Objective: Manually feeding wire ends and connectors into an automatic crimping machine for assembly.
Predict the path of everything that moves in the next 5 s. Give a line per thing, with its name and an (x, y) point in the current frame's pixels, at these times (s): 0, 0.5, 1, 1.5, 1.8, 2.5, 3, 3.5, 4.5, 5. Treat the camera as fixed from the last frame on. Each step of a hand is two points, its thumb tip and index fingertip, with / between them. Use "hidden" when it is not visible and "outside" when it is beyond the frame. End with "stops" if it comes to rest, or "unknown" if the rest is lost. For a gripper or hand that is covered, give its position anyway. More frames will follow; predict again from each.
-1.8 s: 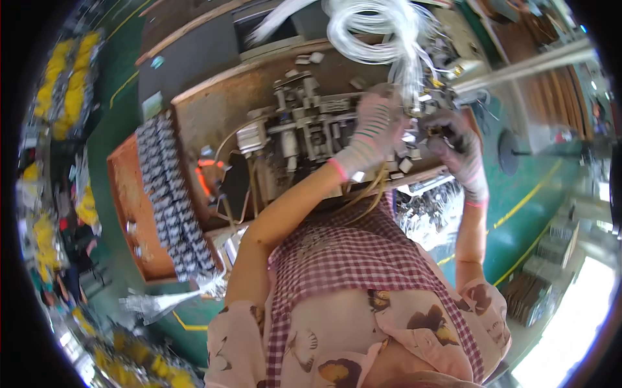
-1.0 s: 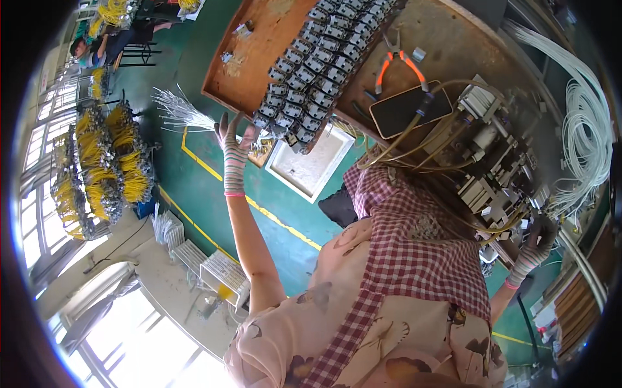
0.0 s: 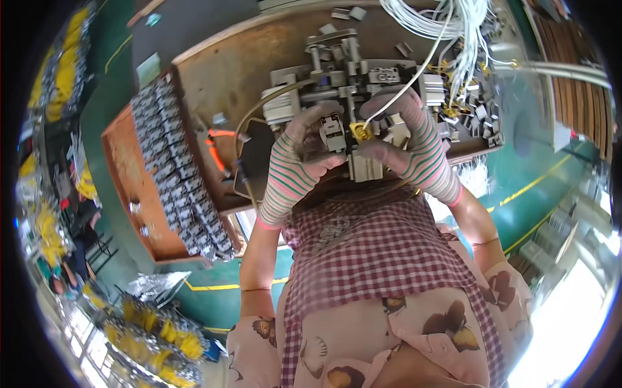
gray metal switch housing: (332, 133) (354, 134) (352, 139) (363, 132) (362, 114) (356, 111) (356, 111) (343, 104) hidden hidden
white wire with brass connector: (398, 95) (407, 91) (407, 93) (394, 77) (387, 66) (385, 66) (385, 66) (370, 41) hidden hidden
left hand: (347, 164)/(326, 108) (368, 154)/(364, 86) (367, 162)/(357, 98) (377, 144)/(359, 113) (364, 130)/(349, 94) (319, 127)/(320, 92) (301, 115)/(275, 86) (370, 86)/(354, 79) (162, 210)/(149, 207) (186, 255)/(177, 252)
right hand: (364, 147)/(369, 107) (376, 141)/(383, 102) (374, 150)/(379, 111) (374, 161)/(368, 101) (369, 129)/(360, 87) (393, 106)/(396, 69) (404, 92)/(412, 64) (451, 112)/(454, 100) (416, 144)/(413, 133) (411, 136)/(408, 109)

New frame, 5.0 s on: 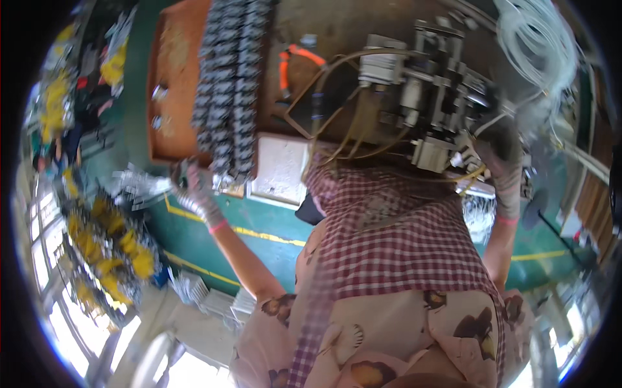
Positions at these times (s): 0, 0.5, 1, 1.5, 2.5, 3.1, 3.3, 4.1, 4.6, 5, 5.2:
gray metal switch housing: (182, 174) (454, 121) (457, 125) (452, 113) (452, 99) (452, 99) (452, 99) (452, 99) (453, 40) outside outside
white wire with brass connector: (505, 113) (506, 109) (505, 105) (490, 82) (487, 67) (487, 67) (487, 67) (487, 67) (500, 24) outside outside
left hand: (192, 163)/(182, 157) (459, 152)/(462, 93) (448, 152)/(469, 90) (457, 125)/(449, 94) (395, 146)/(413, 128) (284, 181)/(286, 180) (294, 181)/(293, 179) (406, 123)/(412, 104) (471, 33)/(459, 35) (455, 15)/outside (531, 107)/(526, 108)
right hand: (480, 142)/(486, 119) (468, 140)/(488, 115) (463, 141)/(481, 112) (446, 140)/(465, 92) (468, 124)/(480, 99) (435, 211)/(427, 204) (419, 290)/(415, 282) (495, 149)/(508, 143) (510, 168)/(521, 157) (482, 156)/(492, 146) (481, 158)/(493, 150)

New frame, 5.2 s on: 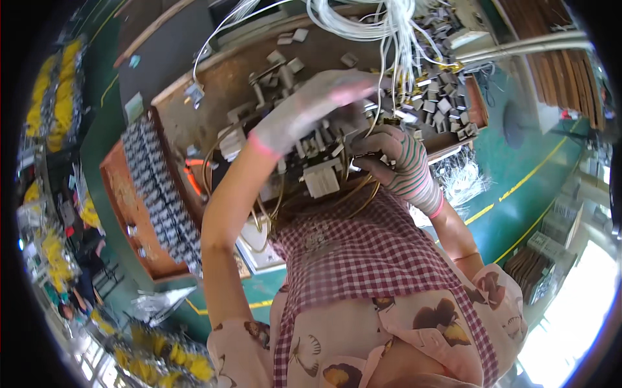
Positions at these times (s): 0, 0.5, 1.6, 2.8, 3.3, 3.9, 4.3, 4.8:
gray metal switch housing: hidden hidden (217, 193) (308, 137) (308, 132) (307, 127) (297, 125) hidden
white wire with brass connector: (377, 109) hidden (334, 99) (317, 79) (310, 79) (310, 73) (310, 76) hidden
left hand: (357, 79)/(370, 75) (186, 182)/(170, 167) (223, 211)/(202, 174) (316, 140)/(304, 122) (296, 152)/(301, 127) (294, 149)/(301, 125) (306, 118)/(300, 105) (221, 32)/(218, 22)
right hand: (362, 157)/(363, 144) (400, 129)/(397, 122) (321, 156)/(318, 127) (322, 152)/(311, 112) (313, 139)/(304, 106) (314, 137)/(305, 94) (365, 134)/(362, 112) (398, 134)/(395, 122)

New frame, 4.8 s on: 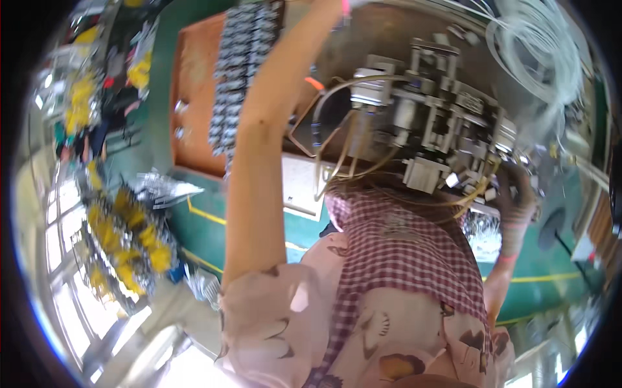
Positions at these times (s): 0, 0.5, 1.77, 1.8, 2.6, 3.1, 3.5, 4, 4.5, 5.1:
gray metal switch housing: hidden hidden (451, 152) (451, 151) (440, 120) (438, 116) (440, 116) outside hidden hidden
white wire with brass connector: hidden hidden (494, 115) (494, 114) (478, 86) (478, 84) (474, 83) outside hidden hidden
left hand: outside (216, 159)/(205, 154) (455, 189)/(454, 98) (453, 189)/(458, 104) (415, 137)/(440, 119) (413, 131)/(431, 117) (436, 129)/(443, 93) outside (198, 125)/(189, 120) (225, 135)/(215, 107)
right hand: (499, 179)/(505, 169) (495, 173)/(496, 161) (455, 166)/(479, 132) (454, 164)/(477, 131) (434, 138)/(444, 100) (435, 130)/(451, 95) (522, 139)/(541, 136) (526, 205)/(536, 163) (537, 198)/(539, 182) (505, 194)/(509, 175)

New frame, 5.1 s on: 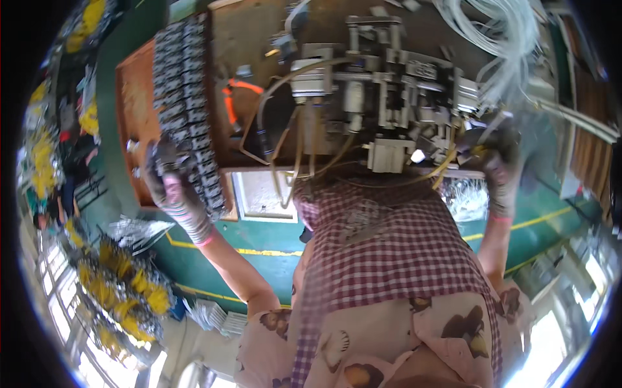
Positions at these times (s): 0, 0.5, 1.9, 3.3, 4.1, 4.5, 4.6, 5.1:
gray metal switch housing: (165, 157) (396, 123) (384, 97) (296, 6) stops
white wire with brass connector: (494, 124) (460, 84) (429, 45) (429, 45) hidden hidden hidden hidden
gray metal switch housing: hidden hidden hidden hidden hidden (151, 185) (146, 182) (358, 128)
left hand: (176, 170)/(161, 143) (418, 160)/(411, 79) (367, 120)/(386, 98) (212, 67)/(216, 50) (164, 175)/(163, 170) (140, 186)/(143, 173) (132, 186)/(136, 166) (374, 147)/(356, 91)
right hand: (481, 160)/(480, 138) (416, 142)/(433, 103) (447, 94)/(474, 68) (478, 90)/(492, 91) (514, 187)/(515, 155) (530, 150)/(530, 139) (519, 170)/(512, 160) (489, 163)/(490, 143)

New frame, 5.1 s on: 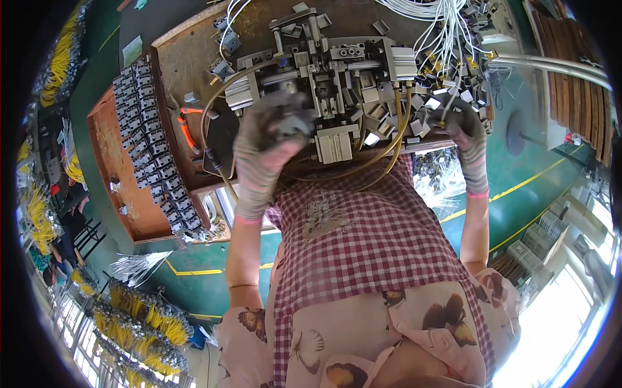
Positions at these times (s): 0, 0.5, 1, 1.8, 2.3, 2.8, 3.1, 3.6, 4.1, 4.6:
gray metal switch housing: (291, 124) (333, 114) (336, 121) (330, 89) (329, 84) (326, 81) (328, 78) (330, 83) stops
white wire with brass connector: (455, 89) (389, 71) (392, 70) (375, 47) (369, 39) (368, 31) (374, 31) (372, 45) stops
left hand: (300, 139)/(280, 90) (354, 147)/(333, 66) (348, 148)/(327, 77) (332, 106)/(317, 73) (313, 114)/(325, 89) (310, 110)/(322, 87) (311, 114)/(324, 86) (257, 199)/(255, 190) (273, 221)/(275, 216) (275, 223)/(277, 217)
right hand: (446, 127)/(445, 106) (354, 130)/(356, 96) (351, 128)/(352, 94) (338, 114)/(330, 66) (329, 99)/(327, 61) (329, 96)/(332, 49) (331, 98)/(327, 50) (430, 135)/(425, 130) (417, 190)/(411, 190) (413, 199)/(408, 199)

